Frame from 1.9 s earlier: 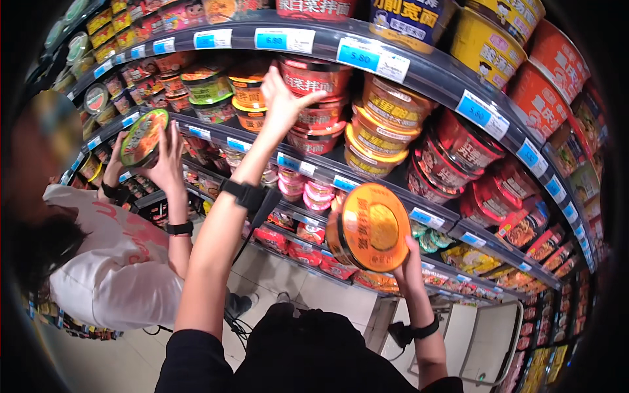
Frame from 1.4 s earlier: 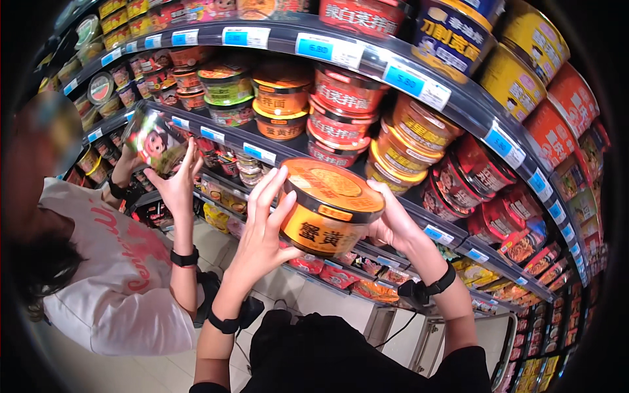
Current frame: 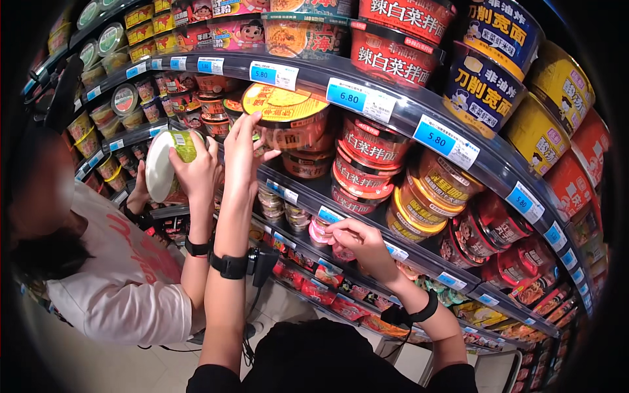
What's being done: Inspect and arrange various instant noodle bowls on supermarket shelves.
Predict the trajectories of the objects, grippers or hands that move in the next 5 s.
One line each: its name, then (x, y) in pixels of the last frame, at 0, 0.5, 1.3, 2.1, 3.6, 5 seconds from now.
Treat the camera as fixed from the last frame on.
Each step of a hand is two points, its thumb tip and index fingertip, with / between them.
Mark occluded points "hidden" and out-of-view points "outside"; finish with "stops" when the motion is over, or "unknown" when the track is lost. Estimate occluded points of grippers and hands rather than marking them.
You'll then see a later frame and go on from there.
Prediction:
orange noodle bowl: (288, 115) (311, 111) stops
left hand: (257, 115)/(261, 116) (286, 87)/(280, 96) (295, 153)/(280, 143) (284, 153)/(276, 141) (305, 301)/(306, 289) unknown
right hand: (336, 235)/(328, 232) (335, 234)/(328, 234) (331, 232)/(325, 229) (299, 175)/(333, 157) (401, 338)/(396, 334) outside

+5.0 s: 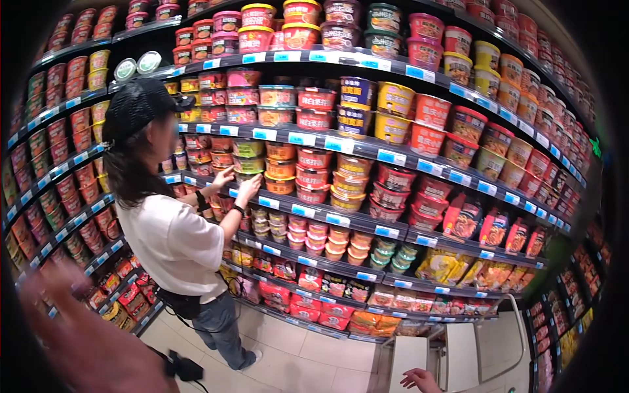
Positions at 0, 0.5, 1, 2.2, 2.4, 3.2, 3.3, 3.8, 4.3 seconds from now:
right hand: (410, 373)/(404, 375) (433, 378)/(426, 379) (434, 376)/(427, 377) (429, 384)/(421, 385) (423, 389)/(415, 391) outside outside outside (426, 384)/(419, 386)

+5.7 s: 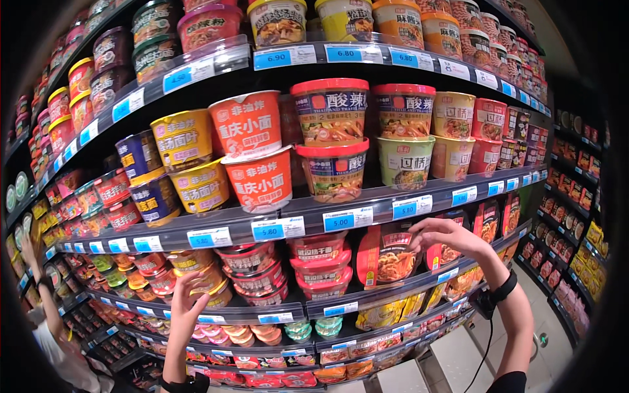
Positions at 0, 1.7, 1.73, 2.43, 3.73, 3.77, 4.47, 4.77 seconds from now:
left hand: (209, 298)/(197, 274) (314, 190)/(294, 154) (309, 193)/(291, 157) (224, 221)/(213, 202) (230, 231)/(223, 214) (231, 228)/(224, 211) (262, 166)/(225, 139) (261, 159)/(226, 138)
right hand: (426, 236)/(412, 233) (391, 136)/(388, 120) (397, 136)/(393, 120) (295, 129)/(301, 109) (265, 179)/(303, 144) (264, 179)/(302, 143) (266, 152)/(299, 135) (263, 150)/(292, 133)

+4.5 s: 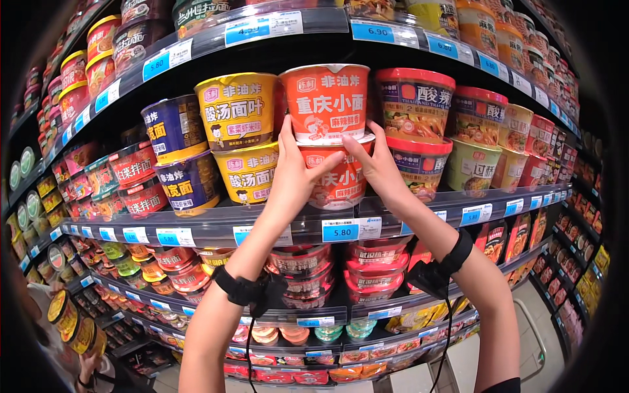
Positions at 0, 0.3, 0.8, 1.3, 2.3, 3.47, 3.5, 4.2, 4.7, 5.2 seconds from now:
stack of two red-orange noodle cups with white lids: (329, 138) (330, 136) (331, 122) (338, 125) (551, 334) hidden hidden hidden hidden hidden
left hand: (338, 155)/(290, 117) (339, 146)/(288, 116) (338, 124)/(285, 102) (355, 128)/(280, 98) (503, 385)/(513, 326) unknown
right hand: (347, 139)/(371, 124) (346, 136)/(365, 121) (347, 116)/(364, 106) (372, 111)/(373, 106) outside/(561, 342) unknown

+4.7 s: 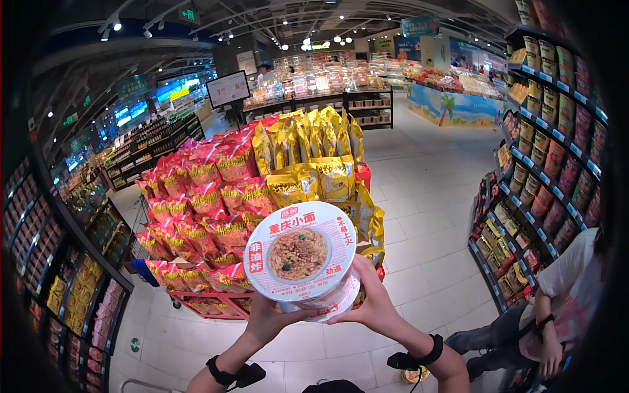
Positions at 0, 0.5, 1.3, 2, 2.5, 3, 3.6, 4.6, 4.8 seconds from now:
stack of two red-orange noodle cups with white lids: (305, 261) (303, 266) (111, 379) outside outside stops
left hand: (313, 315)/(299, 281) (316, 319)/(303, 286) outside outside outside outside unknown
right hand: (328, 324)/(345, 256) (327, 326)/(341, 261) (164, 391)/(128, 360) outside outside (185, 391)/(170, 387) outside unknown

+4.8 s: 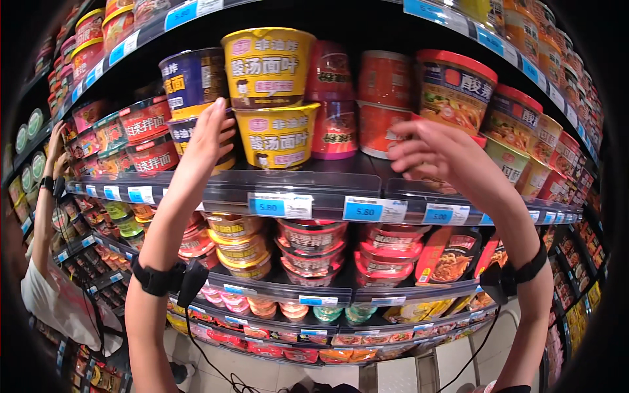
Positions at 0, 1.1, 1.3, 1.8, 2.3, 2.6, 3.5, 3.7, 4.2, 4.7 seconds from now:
stack of two yellow noodle cups: (272, 101) (283, 103) (285, 100) (279, 102) (279, 102) (279, 102) (280, 100) (283, 97) (296, 67) (303, 82)
left hand: (216, 106)/(217, 106) (256, 91)/(250, 93) (259, 92)/(248, 94) (244, 124)/(227, 107) (258, 233)/(266, 203) (265, 237)/(270, 206) (242, 96)/(233, 86) (257, 85)/(252, 80) (279, 43)/(266, 56) (275, 50)/(258, 76)
right hand: (418, 123)/(394, 134) (293, 89)/(307, 99) (286, 96)/(305, 100) (316, 114)/(328, 113) (288, 240)/(284, 205) (285, 241)/(282, 206) (284, 105)/(321, 84) (268, 104)/(292, 90) (300, 46)/(303, 73) (305, 50)/(311, 81)

